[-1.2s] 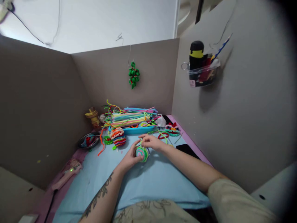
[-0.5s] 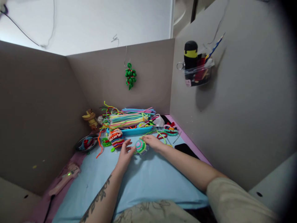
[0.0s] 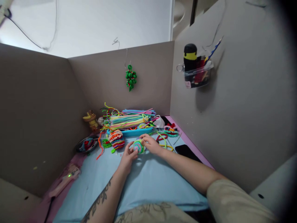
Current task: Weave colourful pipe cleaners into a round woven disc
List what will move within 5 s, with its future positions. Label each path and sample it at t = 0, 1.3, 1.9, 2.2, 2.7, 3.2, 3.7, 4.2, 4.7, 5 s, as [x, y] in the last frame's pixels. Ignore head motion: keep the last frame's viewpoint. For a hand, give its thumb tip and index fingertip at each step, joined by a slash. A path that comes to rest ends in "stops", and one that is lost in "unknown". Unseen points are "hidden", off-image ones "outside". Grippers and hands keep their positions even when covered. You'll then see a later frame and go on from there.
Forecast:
right hand: [141, 141]/[141, 145] [140, 144]/[139, 141] [140, 144]/[142, 145] [139, 144]/[141, 144] [140, 144]/[140, 140] [140, 143]/[139, 143] [139, 144]/[140, 147] [139, 144]/[140, 146] [140, 144]/[139, 147] [142, 138]/[141, 138]

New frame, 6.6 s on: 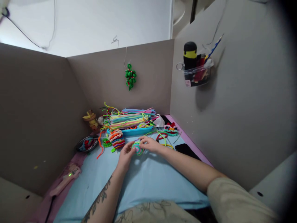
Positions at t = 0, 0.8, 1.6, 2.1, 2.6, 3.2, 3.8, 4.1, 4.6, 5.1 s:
left hand: [136, 148]/[134, 142] [133, 146]/[131, 142] [132, 147]/[131, 142] [133, 148]/[130, 141] [136, 148]/[134, 146] [139, 150]/[138, 152] [131, 145]/[131, 144] stops
right hand: [138, 145]/[140, 147] [146, 131]/[146, 132] [159, 135]/[158, 134] [148, 139]/[144, 142] [143, 143]/[143, 143] [143, 141]/[142, 142] [149, 135]/[146, 133] [135, 127]/[134, 128] [130, 126]/[129, 124] [135, 122]/[132, 121]

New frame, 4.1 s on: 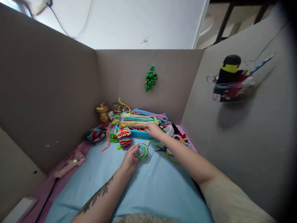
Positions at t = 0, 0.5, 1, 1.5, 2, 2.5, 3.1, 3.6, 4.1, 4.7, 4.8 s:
right hand: [146, 129]/[144, 129] [140, 127]/[138, 124] [145, 124]/[142, 122] [143, 126]/[141, 124] [135, 125]/[133, 124] [142, 116]/[142, 117] [131, 123]/[128, 122] [133, 130]/[131, 130] [131, 129]/[129, 127] [130, 125]/[129, 126] [126, 125]/[126, 126]

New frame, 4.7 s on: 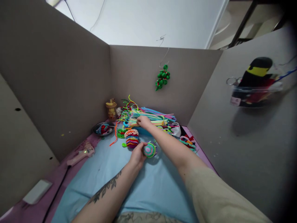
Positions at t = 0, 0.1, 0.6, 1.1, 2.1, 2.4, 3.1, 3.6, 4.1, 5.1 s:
multicoloured woven pipe cleaner disc: [150, 149] [150, 149] [149, 150] [149, 147] [154, 147] [154, 149] [151, 143] [153, 145] stops
mint green pipe cleaner: [142, 123] [140, 123] [106, 112] [183, 134] [183, 141] [181, 142] [177, 142] [184, 143] [188, 145] [178, 143]
left hand: [143, 142]/[146, 144] [142, 142]/[146, 144] [139, 140]/[146, 142] [140, 140]/[145, 141] [152, 147]/[150, 139] [153, 148]/[150, 140] [152, 146]/[144, 135] [150, 146]/[147, 138] [150, 145]/[145, 138] [153, 147]/[146, 139]
right hand: [138, 122]/[137, 123] [135, 121]/[134, 123] [103, 114]/[99, 115] [155, 137]/[148, 138] [163, 143]/[160, 141] [159, 148]/[158, 149] [155, 148]/[154, 147] [163, 144]/[159, 144] [164, 145]/[162, 147] [160, 149]/[159, 148]

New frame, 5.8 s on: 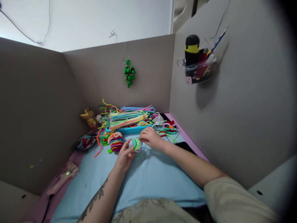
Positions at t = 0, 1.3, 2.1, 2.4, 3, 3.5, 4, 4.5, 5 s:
multicoloured woven pipe cleaner disc: [135, 145] [139, 150] [138, 147] [138, 139] [135, 139] [138, 136] [132, 145] [132, 147] [132, 149]
mint green pipe cleaner: [154, 127] [143, 129] [140, 131] [144, 129] [147, 129] [157, 120] [143, 189] stops
left hand: [134, 147]/[132, 140] [137, 153]/[137, 142] [135, 148]/[133, 139] [134, 147]/[135, 146] [134, 146]/[134, 148] [130, 143]/[131, 141] [128, 147]/[129, 138] [126, 151]/[127, 139] [125, 153]/[127, 139]
right hand: [140, 141]/[139, 141] [142, 143]/[144, 141] [141, 143]/[141, 140] [141, 138]/[142, 133] [139, 139]/[142, 137] [140, 141]/[141, 138] [138, 157]/[135, 161] [140, 159]/[137, 163] [141, 152]/[141, 153]

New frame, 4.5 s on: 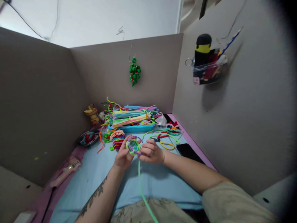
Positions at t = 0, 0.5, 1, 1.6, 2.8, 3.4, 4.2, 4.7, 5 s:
mint green pipe cleaner: [141, 189] [143, 188] [142, 187] [142, 187] [138, 185] [149, 185] [155, 117] [150, 182] [154, 182]
left hand: [129, 149]/[130, 137] [128, 150]/[130, 137] [127, 150]/[130, 136] [126, 147]/[130, 135] [127, 143]/[132, 136] [126, 141]/[130, 135] [130, 141]/[135, 137] [125, 142]/[126, 133] [125, 140]/[129, 135]
right hand: [142, 157]/[139, 161] [143, 150]/[144, 152] [143, 150]/[142, 151] [142, 150]/[142, 150] [143, 152]/[139, 151] [142, 153]/[139, 154] [145, 134]/[146, 135] [144, 149]/[140, 150] [145, 148]/[141, 150]

